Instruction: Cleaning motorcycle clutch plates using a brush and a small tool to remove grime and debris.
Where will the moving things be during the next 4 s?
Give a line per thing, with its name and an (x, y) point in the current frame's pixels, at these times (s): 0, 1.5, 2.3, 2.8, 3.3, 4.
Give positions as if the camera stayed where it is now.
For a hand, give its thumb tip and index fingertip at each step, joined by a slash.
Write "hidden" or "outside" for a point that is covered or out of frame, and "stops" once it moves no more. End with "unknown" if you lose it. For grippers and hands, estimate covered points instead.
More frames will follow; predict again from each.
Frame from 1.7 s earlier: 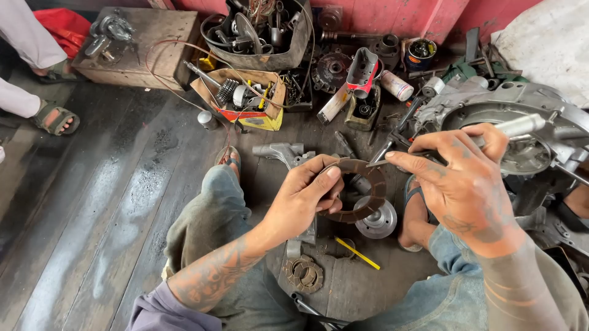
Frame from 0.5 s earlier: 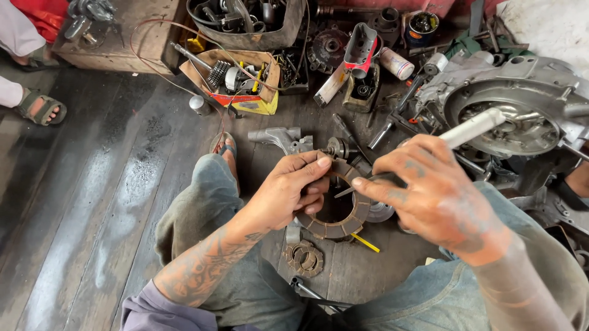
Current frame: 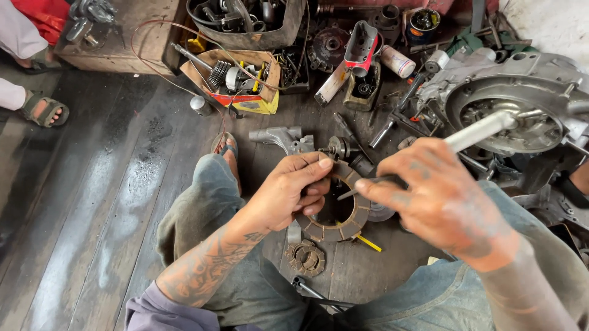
brown clutch friction plate: (332, 200) (323, 198) (328, 196) (304, 145) (327, 171) (313, 119)
metal file with a white handle: (425, 158) (487, 125) (446, 187) (395, 217) (419, 166) (417, 109)
left hand: (324, 160)/(327, 174) (301, 164)/(309, 175) (324, 179)/(335, 175) (284, 126)/(284, 124) (290, 140)/(323, 131) (254, 97)/(301, 59)
right hand: (398, 197)/(363, 185) (471, 124)/(469, 102) (421, 176)/(411, 154) (388, 226)/(384, 223) (415, 164)/(409, 142) (416, 130)/(408, 86)

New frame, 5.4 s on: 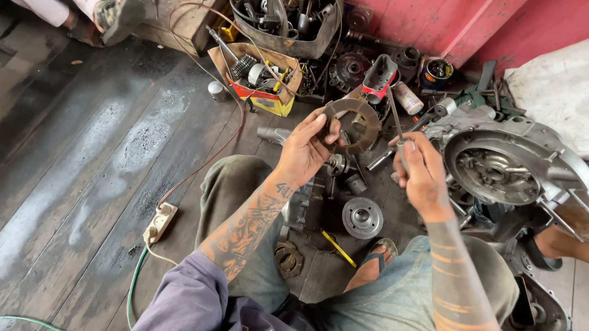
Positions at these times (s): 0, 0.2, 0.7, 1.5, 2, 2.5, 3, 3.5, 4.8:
brown clutch friction plate: (351, 126) (362, 127) (372, 132) (369, 132) (369, 137) (365, 137) (362, 134) (363, 137) (364, 141)
metal file with a white handle: (401, 144) (377, 161) (385, 165) (379, 171) (378, 171) (374, 167) stops
left hand: (319, 115)/(333, 104) (332, 117)/(349, 103) (344, 122)/(358, 106) (340, 129)/(344, 135) (340, 133)/(352, 124) (341, 135)/(353, 127) (340, 135)/(352, 124) (339, 136)/(349, 132) (342, 141)/(354, 130)
right hand: (410, 140)/(391, 145) (384, 168)/(382, 156) (385, 175)/(383, 148) (380, 188)/(381, 162) (379, 190)/(379, 165) (378, 192)/(377, 163) (372, 190)/(373, 162) (371, 191)/(371, 163) (370, 190)/(374, 168)

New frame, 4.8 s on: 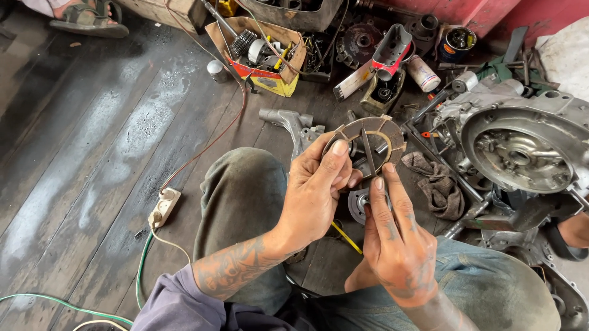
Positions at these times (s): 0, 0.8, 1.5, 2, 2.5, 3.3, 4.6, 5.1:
metal file with a white handle: (375, 179) (376, 177) (409, 185) (377, 181) (378, 181) (377, 179) (372, 179) (377, 172)
left hand: (339, 149)/(354, 135) (342, 149)/(358, 136) (330, 139)/(340, 134) (335, 142)/(344, 140) (335, 142)/(346, 139) (340, 148)/(355, 141) (333, 139)/(338, 147) (343, 147)/(354, 144)
right hand: (374, 203)/(378, 179) (377, 201)/(378, 175) (401, 203)/(417, 170) (378, 211)/(380, 179) (381, 211)/(381, 180) (379, 214)/(380, 181) (377, 211)/(375, 177) (378, 204)/(377, 169)

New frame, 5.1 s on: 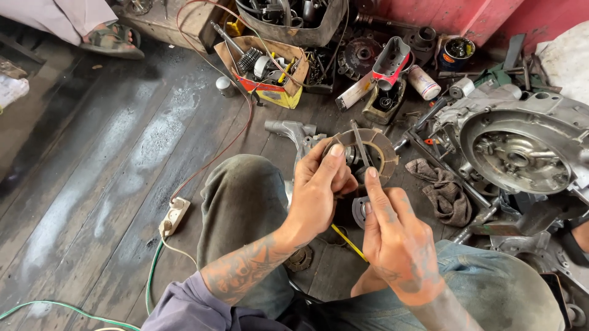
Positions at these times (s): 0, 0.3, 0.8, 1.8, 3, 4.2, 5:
brown clutch friction plate: (362, 158) (364, 161) (364, 161) (355, 186) (358, 191) (363, 193) (361, 195)
metal file with a white handle: (370, 175) (371, 173) (368, 173) (455, 180) (436, 182) stops
left hand: (337, 152)/(348, 148) (339, 153)/(350, 146) (338, 155)/(351, 147) (350, 170)/(363, 164) (362, 192)/(366, 191) stops
right hand: (373, 206)/(369, 172) (378, 205)/(374, 172) (371, 206)/(372, 172) (449, 171)/(438, 175) (385, 181)/(419, 175) (389, 185)/(428, 179) (388, 187)/(421, 180)

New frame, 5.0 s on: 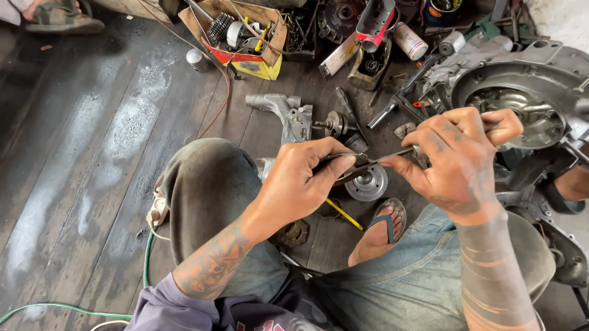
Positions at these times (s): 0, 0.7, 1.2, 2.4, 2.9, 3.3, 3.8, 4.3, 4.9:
brown clutch friction plate: (346, 165) (348, 166) (329, 149) (339, 137) (340, 145) (344, 153) (353, 156) (351, 153) (355, 158)
metal file with a white handle: (425, 147) (425, 147) (521, 104) (483, 97) (454, 129) (449, 136) (439, 146) (451, 138) (434, 146)
left hand: (347, 162)/(349, 165) (349, 161)/(351, 163) (320, 137)/(325, 138) (300, 126)/(317, 111) (307, 132)/(320, 116) (317, 140)/(328, 125) (335, 147)/(342, 145) stops
right hand: (374, 155)/(408, 144) (371, 162)/(405, 140) (493, 90)/(500, 103) (489, 86)/(472, 98) (431, 135)/(445, 129) (407, 141)/(435, 138) (387, 150)/(427, 136) (396, 139)/(441, 132) (382, 154)/(419, 132)

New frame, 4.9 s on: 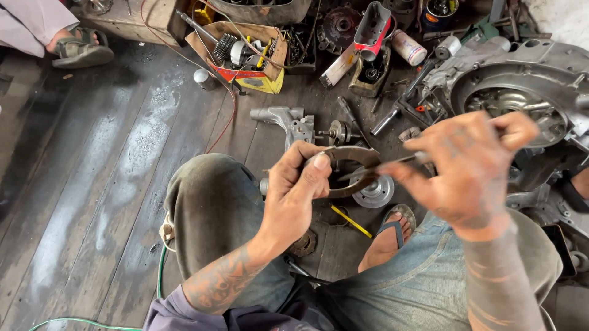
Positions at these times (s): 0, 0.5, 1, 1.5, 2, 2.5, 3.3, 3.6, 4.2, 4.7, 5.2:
brown clutch friction plate: (345, 171) (347, 171) (346, 170) (349, 168) (346, 169) (317, 158) (322, 166) (331, 133) (356, 138) (356, 153) (356, 170)
metal file with a white handle: (423, 157) (418, 157) (412, 157) (410, 156) (426, 150) (526, 115) (534, 103) (436, 134) (417, 148) (419, 156) (419, 162)
left hand: (321, 161)/(329, 160) (326, 164)/(334, 161) (322, 162)/(331, 161) (324, 163)/(332, 161) (322, 166)/(330, 162) (279, 146)/(287, 144) (277, 155)/(289, 151) (281, 126)/(301, 112) (305, 138)/(325, 122) (323, 144)/(340, 129) (331, 145)/(350, 148)
right hand: (371, 167)/(409, 143) (371, 170)/(405, 146) (363, 162)/(400, 146) (359, 165)/(399, 144) (378, 167)/(414, 139) (503, 108)/(514, 111) (539, 101)/(524, 109) (458, 111)/(422, 121) (388, 146)/(384, 147) (382, 155)/(380, 156) (381, 166)/(379, 164)

